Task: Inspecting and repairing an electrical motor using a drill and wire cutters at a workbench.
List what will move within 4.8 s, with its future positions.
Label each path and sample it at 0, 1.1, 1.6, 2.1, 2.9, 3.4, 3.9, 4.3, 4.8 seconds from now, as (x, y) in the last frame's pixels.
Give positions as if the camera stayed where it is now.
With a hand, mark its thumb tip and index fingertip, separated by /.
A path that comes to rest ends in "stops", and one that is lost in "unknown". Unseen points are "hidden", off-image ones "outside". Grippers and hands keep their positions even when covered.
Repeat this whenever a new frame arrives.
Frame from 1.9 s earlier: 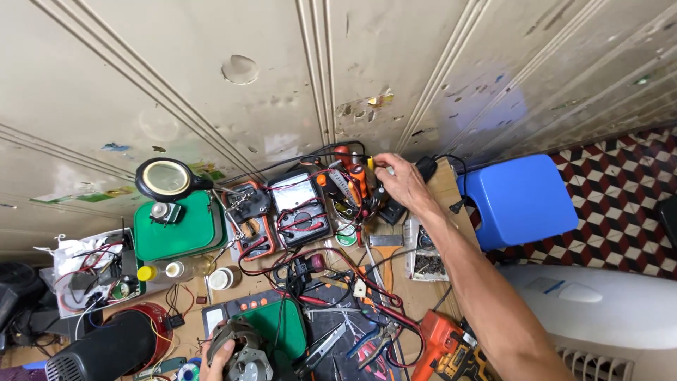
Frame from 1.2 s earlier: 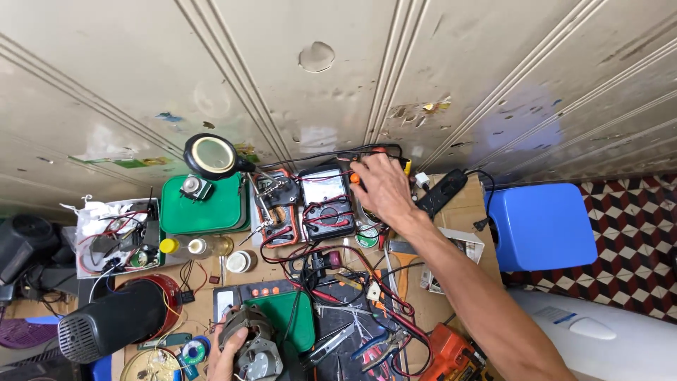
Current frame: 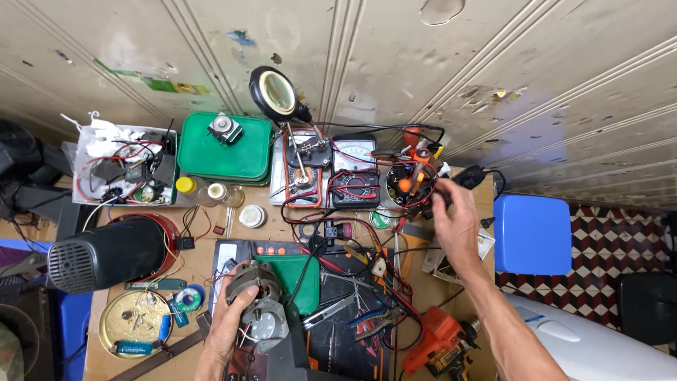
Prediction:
orange-handled screwdriver: (421, 157) (421, 157) (423, 154) (487, 291) (308, 337) (299, 333) (296, 333) (297, 332) (298, 341)
left hand: (252, 288)/(248, 266) (252, 284)/(248, 262) (256, 287)/(250, 264) (257, 285)/(253, 261) (244, 272)/(255, 261) (243, 270)/(252, 259) stops
right hand: (435, 198)/(439, 182) (444, 168)/(443, 154) (421, 159)/(423, 146) (461, 308)/(448, 295) (309, 340)/(307, 332) (302, 343)/(302, 324) (299, 344)/(299, 326) (301, 342)/(300, 327) (304, 341)/(297, 328)

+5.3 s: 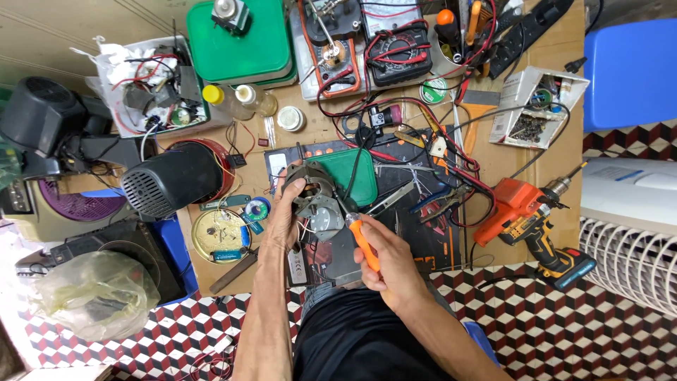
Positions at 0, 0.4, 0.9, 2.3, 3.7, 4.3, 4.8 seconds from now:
orange-handled screwdriver: (361, 237) (357, 241) (361, 233) (367, 221) (362, 203) (363, 216) (365, 223)
right hand: (368, 227)/(355, 222) (359, 227)/(354, 215) (360, 217)/(357, 205) (358, 206)/(355, 195) (358, 208)/(365, 207) (355, 205)/(364, 222) (352, 209)/(360, 232)

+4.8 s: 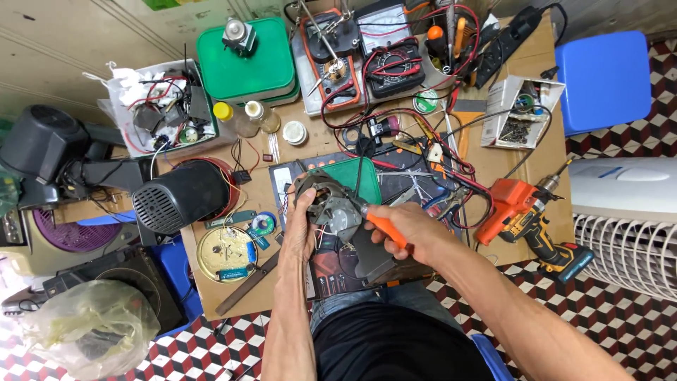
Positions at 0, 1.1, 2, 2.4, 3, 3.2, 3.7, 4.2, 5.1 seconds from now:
right hand: (369, 212)/(377, 234) (370, 214)/(373, 222) (382, 219)/(388, 215) (383, 228)/(385, 230) (376, 214)/(381, 230) (371, 224)/(382, 217) (373, 220)/(385, 221) (376, 212)/(380, 225) (373, 218)/(382, 218)

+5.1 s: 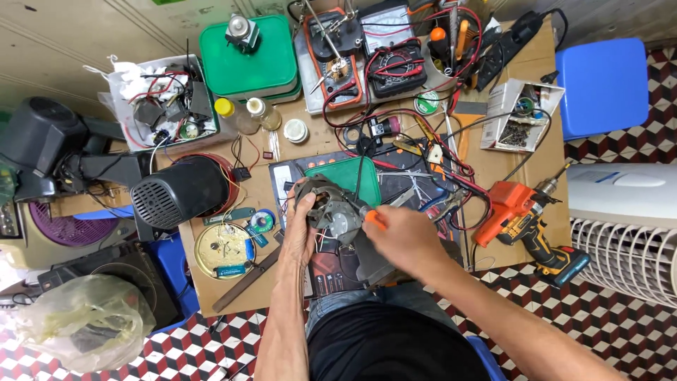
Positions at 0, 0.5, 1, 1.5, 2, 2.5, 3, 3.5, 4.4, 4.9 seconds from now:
grey metal fan motor on black stand: (331, 210) (332, 210) (333, 211) (332, 212) (332, 213) (332, 211) (329, 208) (346, 212) (370, 187) (384, 188)
orange-handled screwdriver: (376, 219) (371, 215) (373, 219) (374, 222) (384, 231) (384, 228) (373, 215) (375, 217) (512, 3) (464, 15)
left hand: (310, 195)/(305, 180) (311, 194)/(305, 180) (311, 196)/(305, 182) (311, 198)/(305, 182) (311, 198)/(305, 182) (310, 197)/(303, 182) (311, 195)/(303, 181) (316, 197)/(310, 182) (337, 190)/(309, 181) (336, 194)/(320, 183)
right hand: (372, 221)/(381, 220) (372, 222)/(381, 211) (369, 222)/(378, 221) (370, 222)/(375, 231) (371, 218)/(374, 234) (374, 213)/(379, 225) (367, 221)/(378, 213) (381, 234)/(388, 219) outside (583, 55)/(579, 47)

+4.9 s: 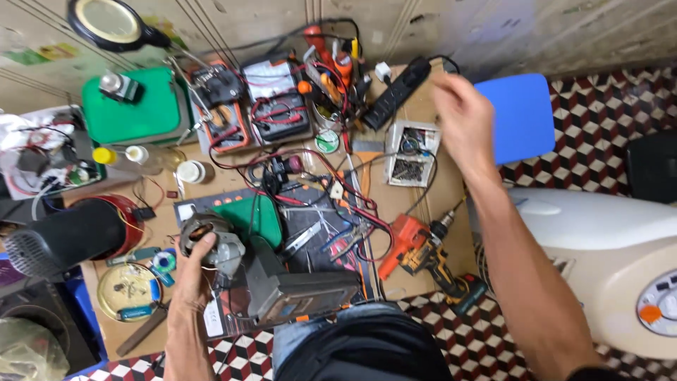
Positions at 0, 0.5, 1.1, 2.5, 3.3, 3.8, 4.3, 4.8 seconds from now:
grey metal fan motor on black stand: (215, 242) (209, 241) (199, 247) (184, 214) stops
small metal part with round black cap: (120, 87) (120, 87) (120, 87) (120, 87) (109, 209) (158, 272) (169, 277) (166, 271)
left hand: (211, 236)/(203, 224) (210, 225)/(190, 220) (208, 224)/(175, 229) (87, 184)/(103, 185) (54, 227)/(100, 204) (125, 282)/(166, 255) (143, 255)/(192, 250) (142, 256)/(178, 250)
right hand: (435, 96)/(433, 88) (435, 267)/(446, 257) (376, 277)/(390, 242) (337, 218)/(348, 185) (106, 260)/(96, 192) (153, 317)/(123, 269) (168, 316)/(128, 285) (163, 304)/(136, 270)

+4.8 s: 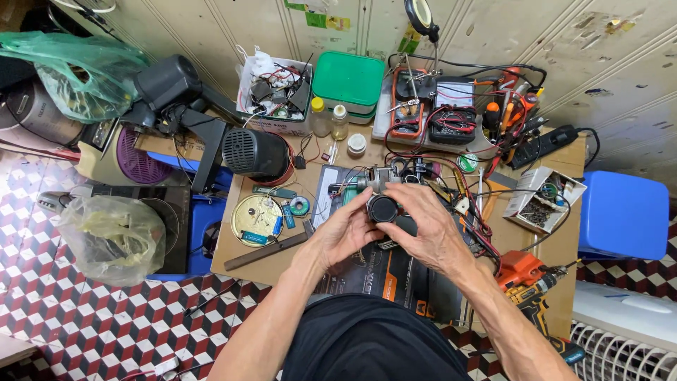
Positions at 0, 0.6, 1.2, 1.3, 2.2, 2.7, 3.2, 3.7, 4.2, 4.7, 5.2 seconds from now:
grey metal fan motor on black stand: (379, 177) (379, 177) (379, 177) (379, 177) (379, 177) (379, 177) (379, 177) (383, 177) (381, 173) (382, 181) (397, 197)
small metal part with round black cap: (382, 207) (381, 198) (356, 162) (346, 140) (337, 66) stops
purple-handled screwdriver: hidden hidden hidden hidden hidden (369, 245) (350, 297) (473, 224) (459, 233) (459, 258) (487, 246)
left hand: (366, 190)/(387, 198) (361, 195)/(381, 185) (334, 157)/(350, 141) (329, 136)/(335, 115) (355, 195)/(347, 197) (366, 258)/(358, 239) (341, 317)/(335, 307) (387, 173)/(350, 190) (397, 167)/(347, 184) (398, 184)/(354, 177) (397, 197)/(356, 177)
right hand: (384, 228)/(388, 191) (370, 210)/(393, 186) (341, 174)/(374, 145) (345, 175)/(384, 139) (448, 288)/(460, 285) (447, 307)/(455, 297) (375, 300)/(367, 300) (458, 220)/(455, 221) (447, 221)/(454, 219) (449, 238)/(447, 230) (475, 242)/(471, 235)

